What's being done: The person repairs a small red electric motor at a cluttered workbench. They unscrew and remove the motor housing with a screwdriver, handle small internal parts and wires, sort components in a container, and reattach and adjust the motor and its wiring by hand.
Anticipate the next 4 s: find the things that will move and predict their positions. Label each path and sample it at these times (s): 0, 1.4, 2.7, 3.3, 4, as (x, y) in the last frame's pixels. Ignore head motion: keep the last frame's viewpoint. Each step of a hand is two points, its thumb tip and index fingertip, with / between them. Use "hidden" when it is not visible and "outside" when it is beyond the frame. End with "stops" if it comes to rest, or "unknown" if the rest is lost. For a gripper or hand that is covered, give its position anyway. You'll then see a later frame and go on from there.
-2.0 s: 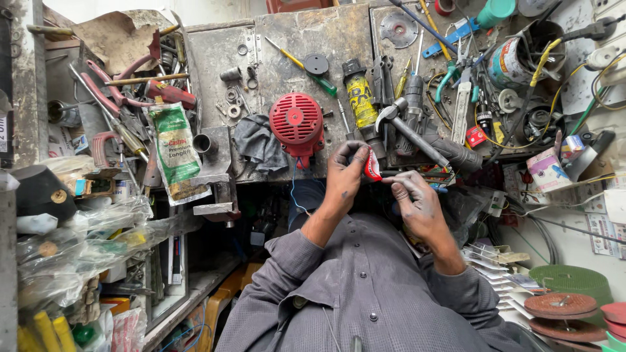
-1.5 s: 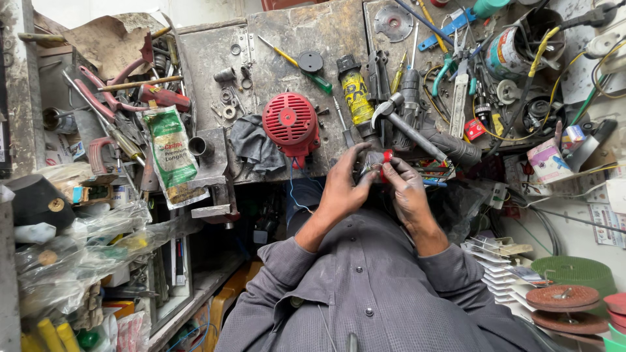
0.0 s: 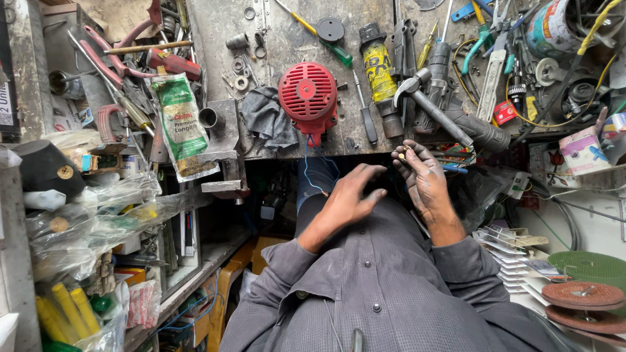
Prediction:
red electric motor: (308, 96) (287, 107) (293, 112) stops
small brass-tipped carbon brush: (402, 156) (365, 107) (294, 92) (297, 90) (302, 89)
left hand: (385, 193)/(385, 167) (267, 81)/(271, 76) (286, 74)/(287, 69) stops
right hand: (410, 151)/(406, 143) (361, 114)/(362, 100) (298, 97)/(299, 91) (304, 96)/(303, 86) (313, 94)/(309, 87)

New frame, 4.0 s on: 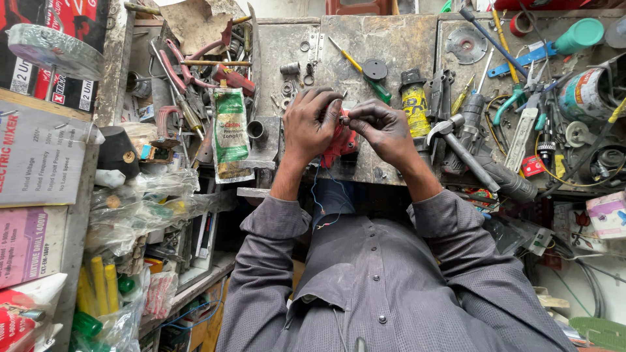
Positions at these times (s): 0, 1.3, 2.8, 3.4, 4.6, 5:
round black container of small parts: hidden (594, 172) (569, 222) (391, 143) (380, 138) (380, 138)
left hand: (337, 102)/(338, 98) (329, 103)/(331, 97) (343, 105)/(341, 99) (326, 113)/(324, 103) (340, 110)/(338, 102) (335, 109)/(334, 101)
right hand: (353, 123)/(349, 116) (569, 201)/(595, 190) (542, 241)/(554, 246) (402, 171)/(401, 161) (391, 147)/(396, 144) (397, 140)/(396, 141)

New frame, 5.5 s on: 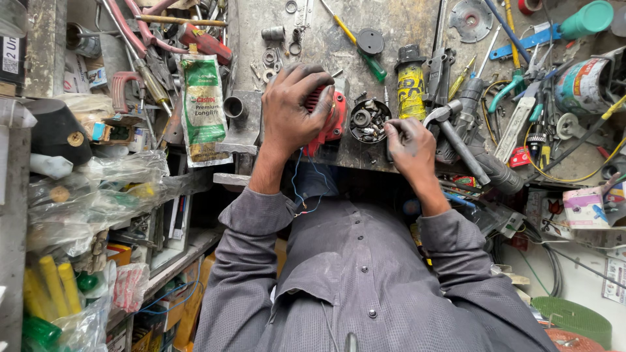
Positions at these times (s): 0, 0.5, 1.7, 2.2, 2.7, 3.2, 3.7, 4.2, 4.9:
small screw cap: hidden hidden (364, 124) (392, 130) (373, 149) (372, 144) (342, 100) (330, 105) (324, 104)
left hand: (330, 92)/(328, 83) (334, 89)/(332, 79) (315, 86)/(318, 79) (324, 87)/(325, 80) (327, 87)/(328, 80) (326, 87)/(327, 80) (327, 87)/(328, 80) (326, 88)/(326, 80) (320, 86)/(322, 79)
right hand: (386, 126)/(388, 124) (360, 128)/(355, 119) (369, 127)/(368, 122) (400, 133)/(401, 126) (377, 160)/(377, 149) (363, 159)/(375, 139) (350, 106)/(345, 96) (339, 107)/(331, 99) (336, 105)/(330, 102)

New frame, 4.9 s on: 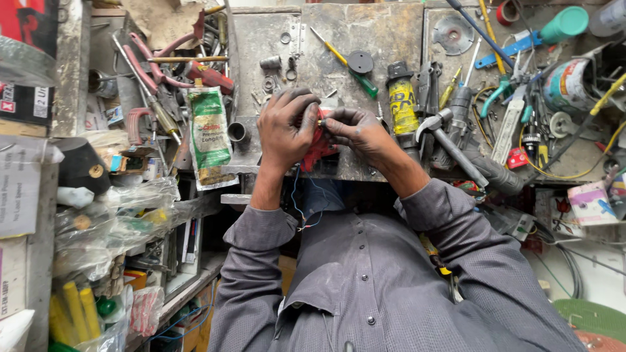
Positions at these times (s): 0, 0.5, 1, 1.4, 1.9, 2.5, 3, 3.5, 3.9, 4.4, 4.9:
yellow screwdriver with green handle: (346, 64) (346, 64) (346, 64) (346, 64) (346, 64) (346, 64) (346, 64) (342, 66) (388, 97) (396, 148) (395, 139)
black round disc cover: (360, 63) (360, 63) (360, 63) (360, 63) (360, 63) (360, 63) (360, 63) (355, 67) (351, 80) stops
left hand: (314, 105)/(315, 99) (313, 107)/(315, 100) (315, 106)/(317, 102) (314, 106)/(316, 102) (316, 107)/(318, 101) (329, 127)/(322, 122) (336, 128)/(330, 117) (337, 127)/(334, 114) (334, 129)/(329, 117) (325, 131)/(318, 120) (328, 130)/(323, 116)
right hand: (331, 122)/(326, 120) (328, 123)/(322, 121) (329, 123)/(324, 120) (325, 125)/(322, 122) (323, 125)/(324, 122) (328, 124)/(335, 123) (359, 92)/(365, 90) (352, 94)/(362, 83) (395, 142)/(384, 127) (416, 165)/(422, 148) (416, 155)/(422, 136)

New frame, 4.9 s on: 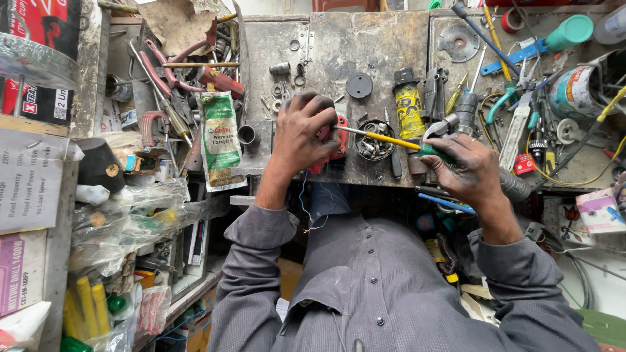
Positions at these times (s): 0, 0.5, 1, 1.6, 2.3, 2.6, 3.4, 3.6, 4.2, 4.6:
yellow screwdriver with green handle: (401, 143) (402, 135) (406, 133) (413, 129) (400, 131) (395, 132) (401, 127) (404, 136) (402, 128) (405, 135)
left hand: (335, 134)/(331, 120) (339, 136)/(335, 118) (345, 137)/(340, 119) (347, 139)/(340, 119) (336, 137)/(335, 120) (332, 134)/(328, 119) (336, 135)/(334, 121) (336, 135)/(334, 121) (332, 138)/(333, 107) (336, 137)/(335, 123)
right hand: (422, 159)/(428, 141) (436, 148)/(432, 130) (440, 139)/(447, 126) (438, 143)/(436, 121) (431, 147)/(432, 126) (432, 136)/(433, 131) (432, 143)/(434, 126) (432, 145)/(429, 136) (432, 147)/(424, 126) (429, 141)/(424, 140)

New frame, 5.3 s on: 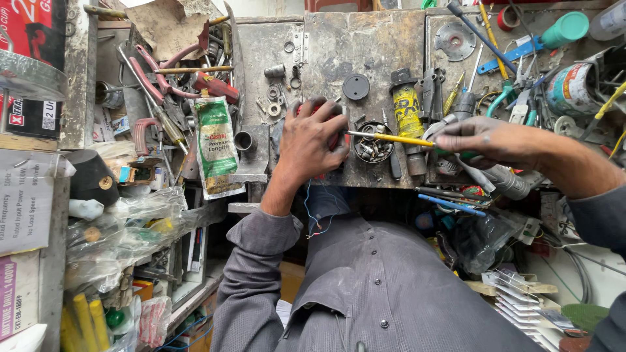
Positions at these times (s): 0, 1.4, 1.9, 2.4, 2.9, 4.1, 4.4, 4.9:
yellow screwdriver with green handle: (416, 142) (417, 138) (417, 139) (416, 137) (413, 137) (497, 111) (483, 112) (483, 115)
left hand: (346, 144)/(342, 124) (351, 140)/(346, 125) (350, 143)/(345, 124) (346, 141)/(347, 121) (345, 140)/(347, 118) (344, 130)/(338, 113) (350, 141)/(347, 113) (360, 139)/(362, 110)
right hand: (440, 145)/(433, 151) (445, 152)/(435, 135) (445, 158)/(446, 129) (442, 154)/(442, 133) (442, 144)/(444, 133) (497, 148)/(509, 133) (487, 149)/(489, 138) (485, 150)/(490, 140)

